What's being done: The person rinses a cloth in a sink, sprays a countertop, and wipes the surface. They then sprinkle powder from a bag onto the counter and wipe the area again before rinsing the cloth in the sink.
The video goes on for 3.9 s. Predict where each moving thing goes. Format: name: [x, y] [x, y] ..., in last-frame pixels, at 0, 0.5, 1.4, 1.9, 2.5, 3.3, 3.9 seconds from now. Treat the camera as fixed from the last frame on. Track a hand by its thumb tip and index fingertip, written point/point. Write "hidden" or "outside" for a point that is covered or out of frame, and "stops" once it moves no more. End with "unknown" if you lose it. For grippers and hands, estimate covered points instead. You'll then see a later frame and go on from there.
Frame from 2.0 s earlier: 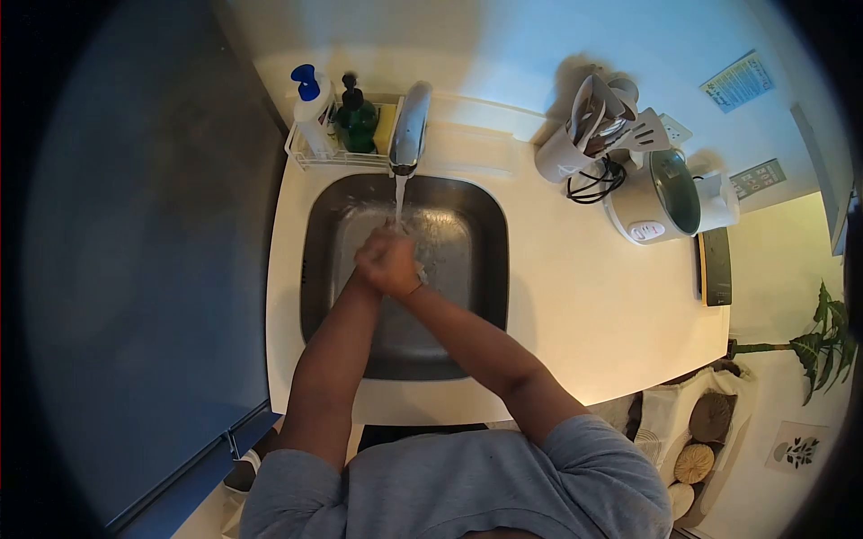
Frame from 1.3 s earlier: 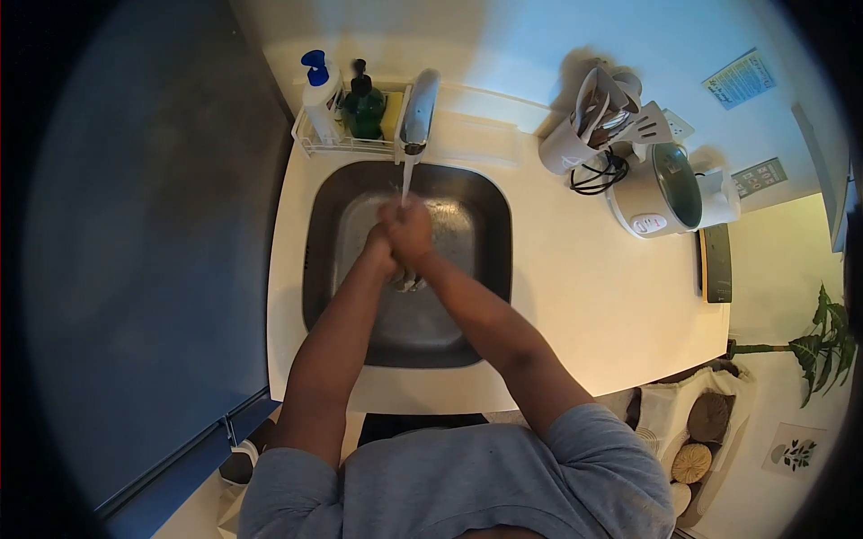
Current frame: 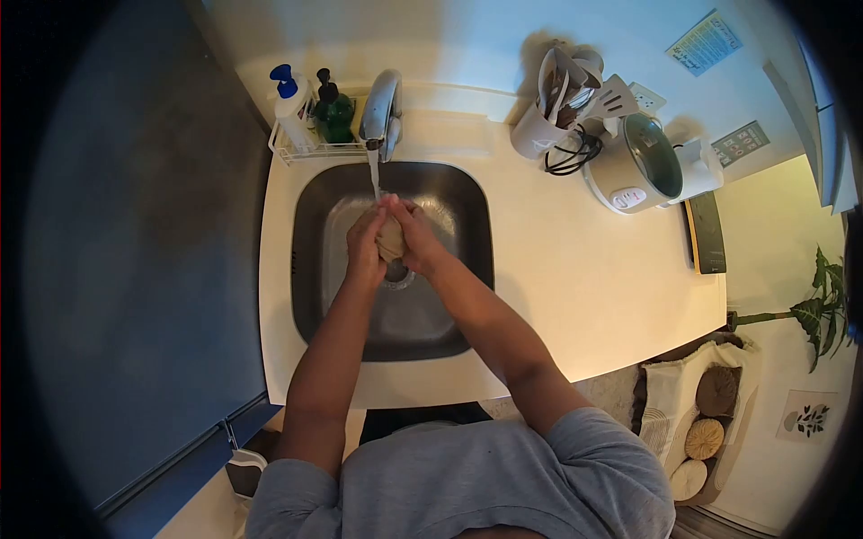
beige cloth: [390, 239] [391, 254] [424, 263] [360, 297] [343, 305] [319, 317] [324, 312]
green pump bottle: [333, 115] [333, 115] [333, 115] [333, 115] [333, 115] [333, 115] [312, 72]
white bottle with blue pump: [293, 109] [293, 109] [293, 109] [293, 109] [287, 107] [258, 121] [258, 121]
left hand: [369, 208]/[380, 196] [403, 219]/[411, 198] [411, 235]/[411, 224] [344, 306]/[339, 317] [295, 296]/[292, 274] [306, 319]/[327, 306] [354, 323]/[348, 303]
right hand: [398, 199]/[395, 202] [376, 269]/[376, 264] [431, 274]/[441, 259] [334, 265]/[329, 245] [276, 77]/[268, 74] [278, 69]/[289, 55] [296, 24]/[320, 30]

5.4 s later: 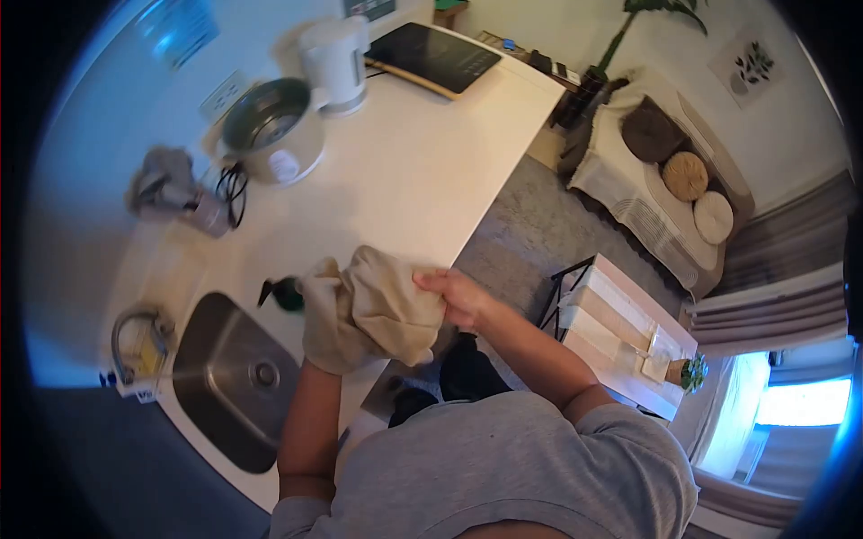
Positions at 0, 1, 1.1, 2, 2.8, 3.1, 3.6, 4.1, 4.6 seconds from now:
beige cloth: [374, 310] [408, 195] stops
yellow powder bag: hidden hidden hidden hidden [378, 92] [404, 94] [401, 95] [450, 38] outside
left hand: [352, 293]/[347, 285] [537, 50]/[539, 38] [543, 48]/[545, 38] [476, 54]/[467, 52] [469, 77]/[459, 81] [469, 79]/[460, 83] [481, 86]/[472, 91] [488, 54]/[473, 58] outside
right hand: [420, 269]/[401, 276] [611, 114]/[609, 115] [618, 116]/[617, 118] [453, 69]/[456, 72] [404, 91]/[401, 90] [406, 87]/[402, 86] [412, 95]/[412, 95] [456, 38]/[460, 40] outside

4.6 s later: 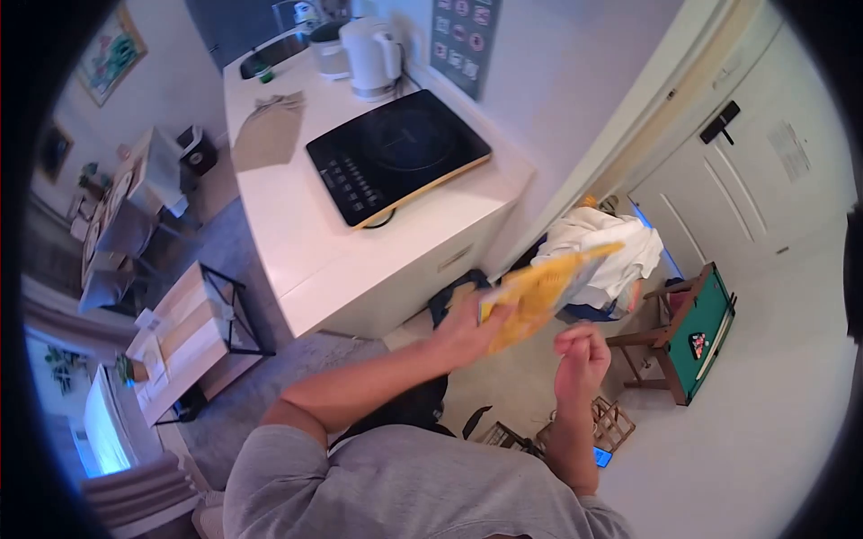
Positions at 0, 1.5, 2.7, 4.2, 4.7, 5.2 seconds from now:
yellow powder bag: [539, 292] [322, 71] [351, 100] [506, 268] hidden hidden
left hand: [513, 306]/[511, 291] [273, 82]/[300, 74] [275, 101]/[264, 70] [221, 196]/[221, 185] [225, 192]/[219, 181] [241, 128]/[241, 109]
right hand: [566, 342]/[556, 336] [271, 83]/[297, 62] [294, 40]/[311, 4] [536, 308]/[555, 297] [287, 155]/[297, 146] [288, 102]/[294, 96]

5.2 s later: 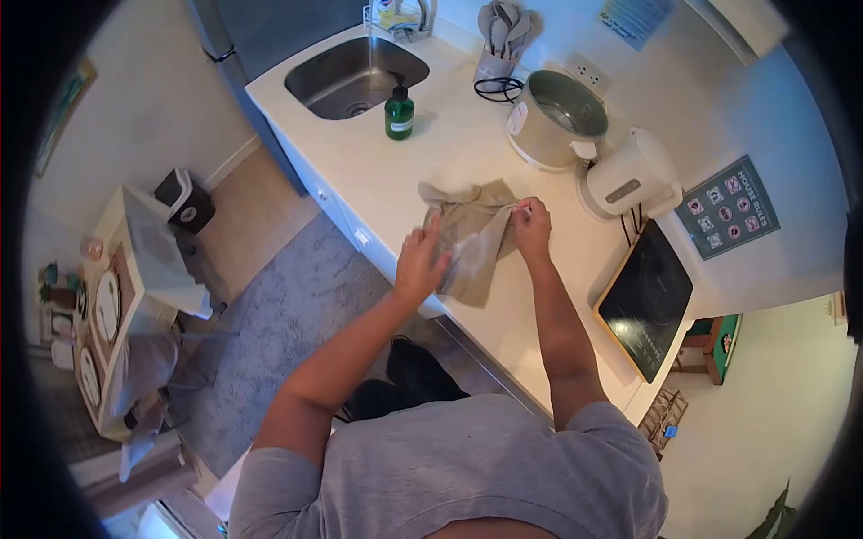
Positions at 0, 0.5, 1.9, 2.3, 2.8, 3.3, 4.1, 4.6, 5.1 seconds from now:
beige cloth: [471, 236] [380, 174] hidden [369, 76] hidden hidden hidden [379, 91] hidden
left hand: [448, 259]/[428, 217] [366, 187]/[380, 160] [382, 84]/[388, 89] [369, 51]/[378, 57] [377, 79]/[382, 87] [376, 79]/[381, 86] [380, 74]/[384, 82] [359, 78]/[375, 73] [375, 71]/[382, 79]
right hand: [514, 212]/[522, 203] [382, 167]/[390, 165] [374, 59]/[375, 64] [382, 72]/[383, 82] [364, 60]/[367, 63] [368, 67]/[369, 70] [369, 64]/[370, 67] [405, 86]/[402, 90] [367, 59]/[365, 65]

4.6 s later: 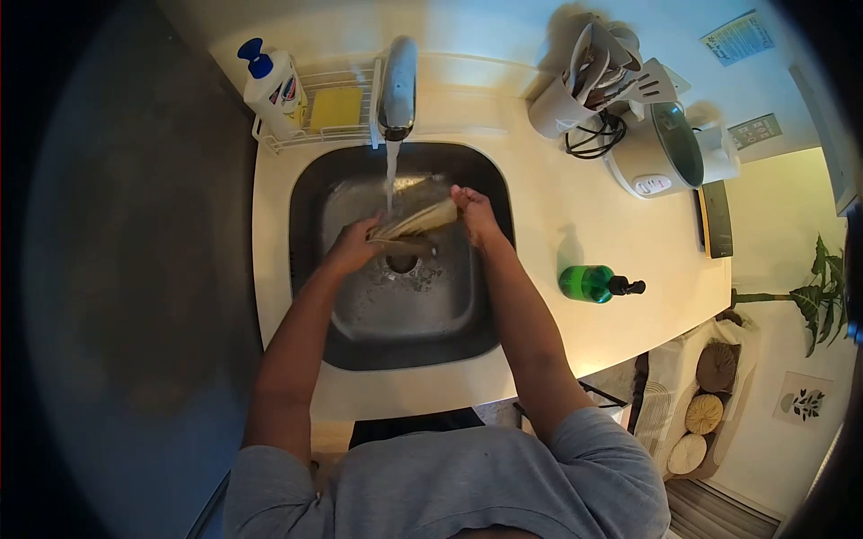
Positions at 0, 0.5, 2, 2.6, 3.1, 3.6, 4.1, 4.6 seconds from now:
beige cloth: [415, 224] hidden [402, 248] [413, 230] [405, 232] [408, 228] [411, 244] [419, 227]
left hand: [383, 240]/[382, 207] [388, 208]/[402, 206] [399, 217]/[404, 213] [404, 208]/[420, 208] [391, 196]/[396, 198] [369, 232]/[367, 212] [406, 217]/[418, 221] [391, 216]/[392, 214]
right hand: [448, 191]/[443, 197] [384, 215]/[386, 224] [383, 208]/[388, 209] [381, 218]/[384, 221] [398, 202]/[398, 191] [442, 208]/[455, 197] [391, 212]/[395, 212] [419, 199]/[422, 209]

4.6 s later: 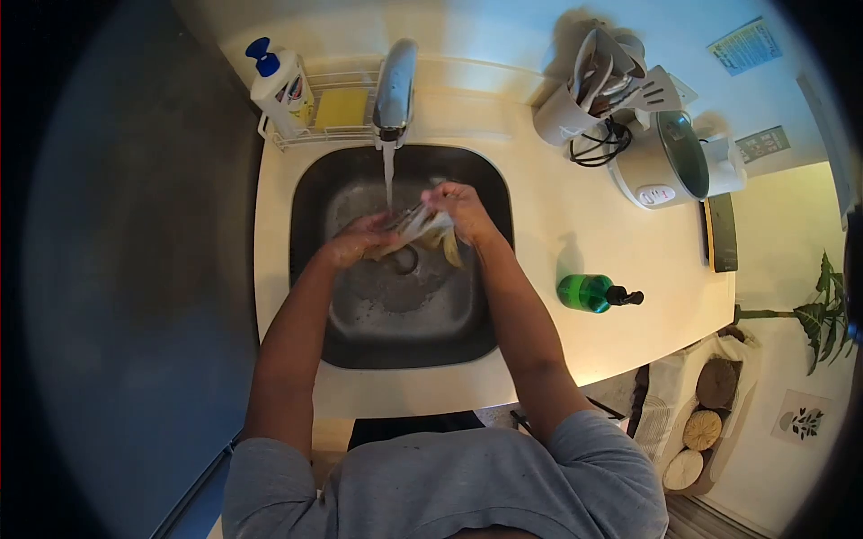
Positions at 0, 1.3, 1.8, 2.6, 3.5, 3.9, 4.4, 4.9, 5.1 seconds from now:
beige cloth: [418, 229] [423, 245] [411, 244] [416, 235] [403, 237] [397, 234] [389, 231] [380, 228] [379, 231]
left hand: [390, 217]/[392, 215] [401, 218]/[413, 216] [401, 218]/[410, 216] [386, 213]/[404, 204] [379, 214]/[404, 216] [372, 214]/[390, 208] [391, 203]/[405, 202] [353, 207]/[372, 208] [376, 200]/[390, 203]
right hand: [418, 201]/[422, 211] [386, 226]/[385, 232] [408, 212]/[411, 207] [429, 212]/[423, 213] [425, 204]/[404, 217] [374, 224]/[381, 227] [371, 220]/[374, 220] [384, 203]/[376, 198] [354, 217]/[363, 214]

